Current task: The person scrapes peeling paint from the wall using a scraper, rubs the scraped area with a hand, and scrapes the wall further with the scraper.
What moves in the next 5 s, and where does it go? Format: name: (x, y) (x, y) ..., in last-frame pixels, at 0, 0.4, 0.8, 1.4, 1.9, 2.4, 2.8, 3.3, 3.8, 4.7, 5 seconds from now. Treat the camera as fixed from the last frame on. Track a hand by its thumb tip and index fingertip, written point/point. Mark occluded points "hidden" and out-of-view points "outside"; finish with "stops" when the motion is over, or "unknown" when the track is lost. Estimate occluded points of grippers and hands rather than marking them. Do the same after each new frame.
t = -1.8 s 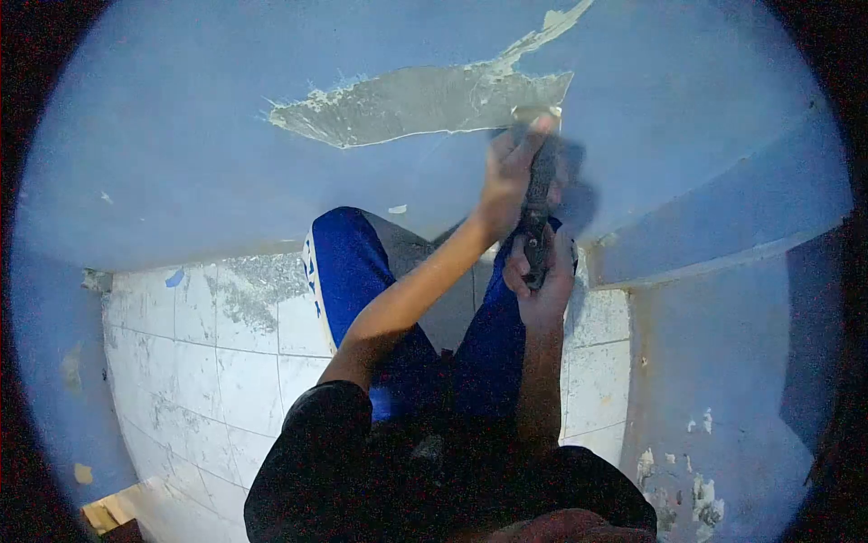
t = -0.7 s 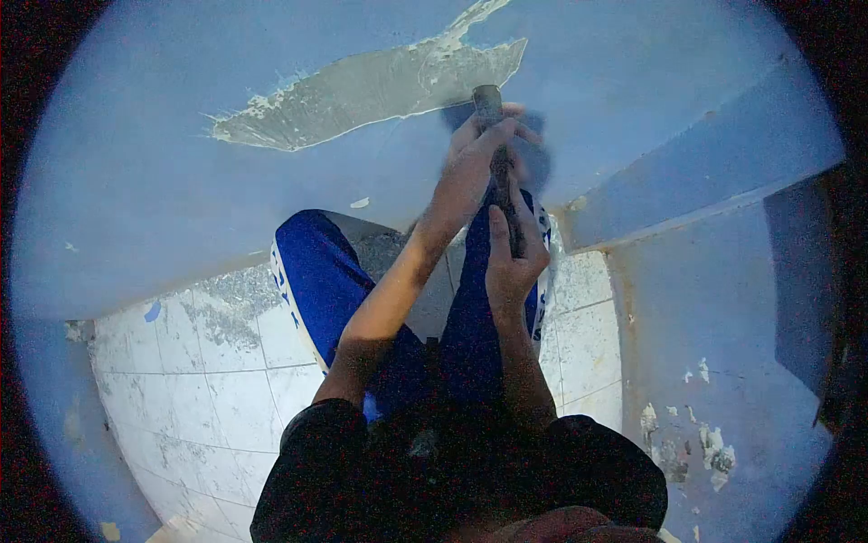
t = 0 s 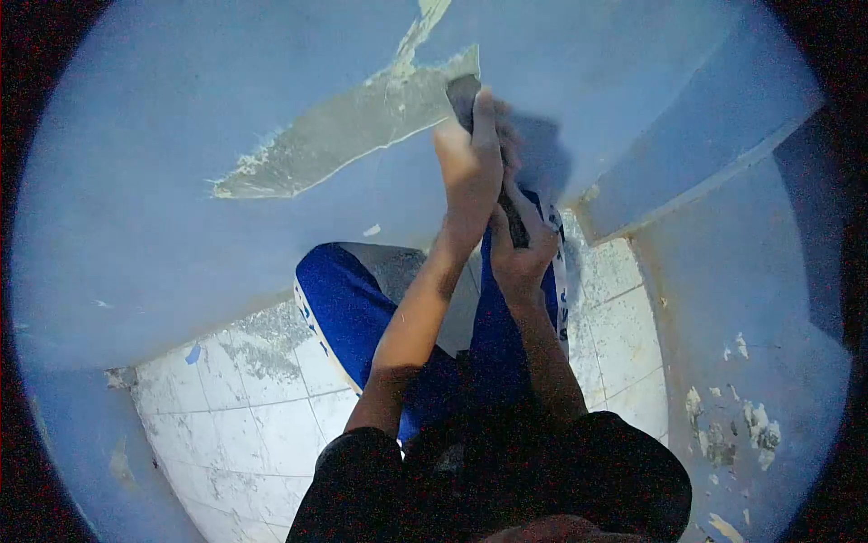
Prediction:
metal scraper with black handle: (496, 160) (506, 162) (507, 161) (509, 148) (513, 136) (512, 133) (519, 133) (509, 144) (515, 140) (502, 137) (501, 136)
left hand: (486, 87)/(507, 109) (492, 82)/(518, 108) (489, 81)/(512, 108) (479, 76)/(502, 95) (501, 65)/(514, 85) (487, 52)/(521, 79) (499, 54)/(522, 81) (488, 68)/(511, 90) (493, 68)/(520, 89) (472, 67)/(516, 90) (466, 68)/(510, 91)
right hand: (500, 204)/(511, 177) (510, 206)/(519, 179) (514, 204)/(521, 180) (518, 192)/(527, 169) (524, 192)/(531, 169) (522, 185)/(530, 164) (527, 191)/(537, 165) (517, 185)/(528, 162) (524, 194)/(533, 174) (513, 189)/(529, 159) (516, 188)/(531, 155)

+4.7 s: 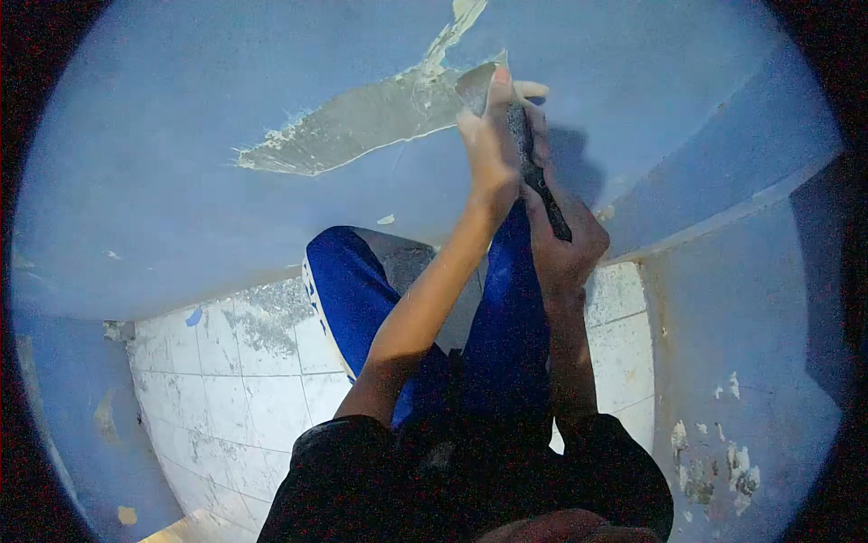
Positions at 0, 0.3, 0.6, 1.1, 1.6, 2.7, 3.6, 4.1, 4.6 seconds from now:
metal scraper with black handle: (521, 144) (520, 143) (519, 145) (522, 135) (500, 147) (488, 147) (658, 234) (542, 238) (478, 266)
left hand: (499, 74)/(539, 100) (493, 74)/(534, 101) (492, 79)/(533, 107) (498, 59)/(535, 92) (476, 71)/(511, 102) (477, 108)/(513, 123) (421, 106)/(415, 71) (455, 137)/(465, 104) (441, 198)/(444, 165)
right hand: (525, 196)/(545, 169) (529, 195)/(547, 165) (531, 201)/(548, 175) (530, 187)/(548, 159) (510, 190)/(529, 163) (504, 190)/(480, 208) (648, 267)/(630, 258) (536, 253)/(537, 246) (501, 294)/(508, 276)

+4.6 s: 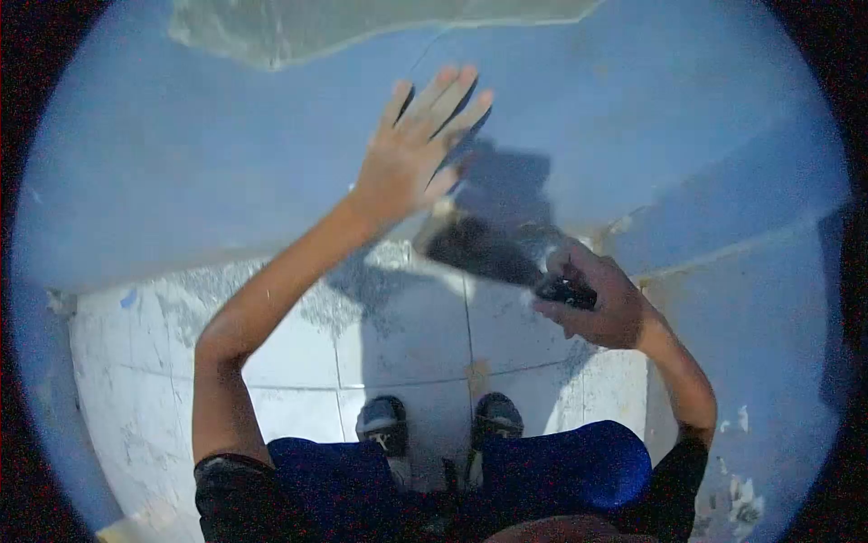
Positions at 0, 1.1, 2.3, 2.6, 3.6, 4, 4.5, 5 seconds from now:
metal scraper with black handle: (509, 262) (670, 75) (571, 63) (583, 63) (687, 81) (639, 87) (623, 88) (610, 87)
left hand: (462, 154)/(485, 96) (713, 34)/(687, 57) outside/(612, 3) outside unknown
right hand: (543, 309)/(553, 283) (667, 97)/(623, 102) (596, 122)/(552, 191) (601, 128)/(553, 190) (696, 136)/(629, 144) (624, 146)/(604, 147) (600, 150)/(583, 166) (586, 144)/(571, 147)

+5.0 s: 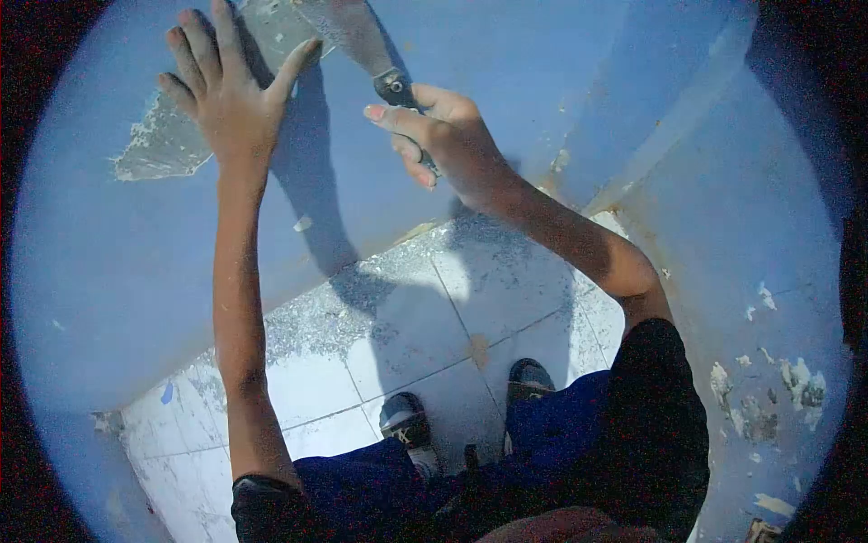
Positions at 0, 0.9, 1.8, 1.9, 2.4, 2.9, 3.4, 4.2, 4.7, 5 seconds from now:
metal scraper with black handle: (378, 62) (376, 65) (352, 56) (360, 70) outside (348, 92) (348, 85) (357, 95) (358, 99) (357, 88)
right hand: (375, 116)/(384, 121) (409, 88)/(390, 127) (377, 84)/(376, 122) (376, 100)/(373, 135) (390, 3)/(374, 49) (368, 110)/(368, 149) (368, 128)/(371, 134) (379, 132)/(381, 147) (369, 121)/(376, 178) (367, 109)/(371, 172)

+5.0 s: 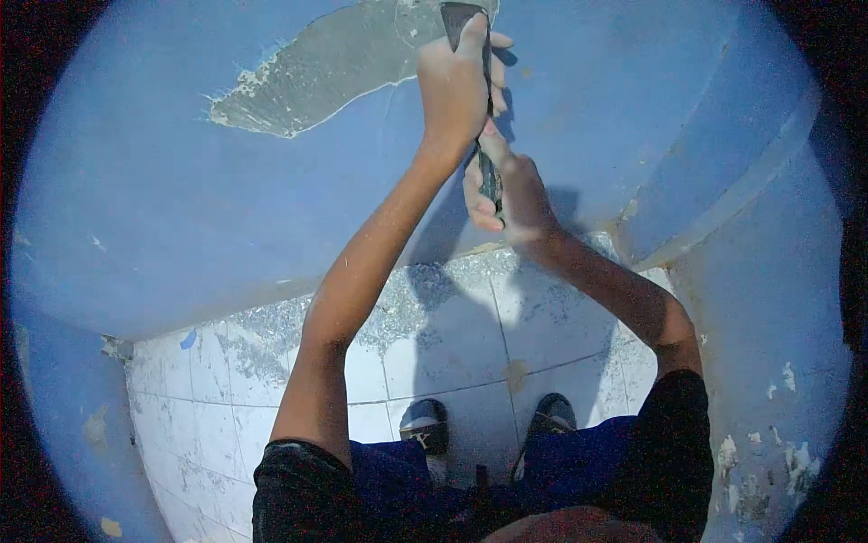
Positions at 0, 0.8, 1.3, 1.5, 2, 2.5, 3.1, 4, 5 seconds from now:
metal scraper with black handle: (486, 103) (498, 77) (496, 75) (497, 86) (500, 79) (505, 75) (496, 79) (481, 79) (493, 103)
left hand: (479, 25)/(505, 58) outside/(521, 18) outside/(523, 17) outside/(524, 19) outside/(533, 28) outside/(527, 29) outside/(509, 30) outside/(497, 32) (483, 5)/(503, 45)
right hand: (491, 126)/(481, 185) (518, 101)/(507, 161) (514, 104)/(508, 154) (515, 104)/(516, 157) (527, 103)/(519, 153) (530, 97)/(524, 158) (522, 107)/(513, 163) (505, 96)/(499, 163) (508, 127)/(503, 182)

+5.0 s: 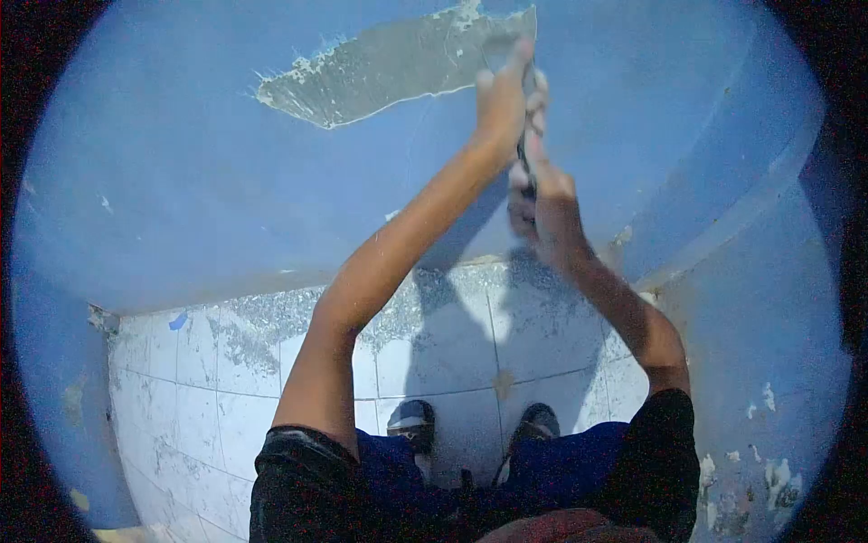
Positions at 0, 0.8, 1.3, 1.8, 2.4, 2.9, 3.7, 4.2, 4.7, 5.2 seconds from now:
metal scraper with black handle: (523, 125) (514, 122) (518, 140) (521, 121) (517, 139) (519, 107) (527, 87) (513, 178) (484, 244) (541, 152)
left hand: (527, 40)/(537, 76) (519, 43)/(529, 79) (525, 43)/(531, 76) (526, 40)/(531, 74) (519, 51)/(527, 83) (521, 30)/(527, 62) (528, 22)/(533, 55) (536, 107)/(535, 128) (486, 206)/(474, 205) (415, 144)/(406, 101)
right hand: (534, 148)/(523, 193) (529, 128)/(521, 183) (531, 140)/(523, 190) (532, 133)/(531, 183) (524, 144)/(520, 195) (532, 126)/(534, 181) (542, 113)/(536, 167) (511, 188)/(514, 226) (490, 277)/(501, 287) (530, 184)/(537, 207)

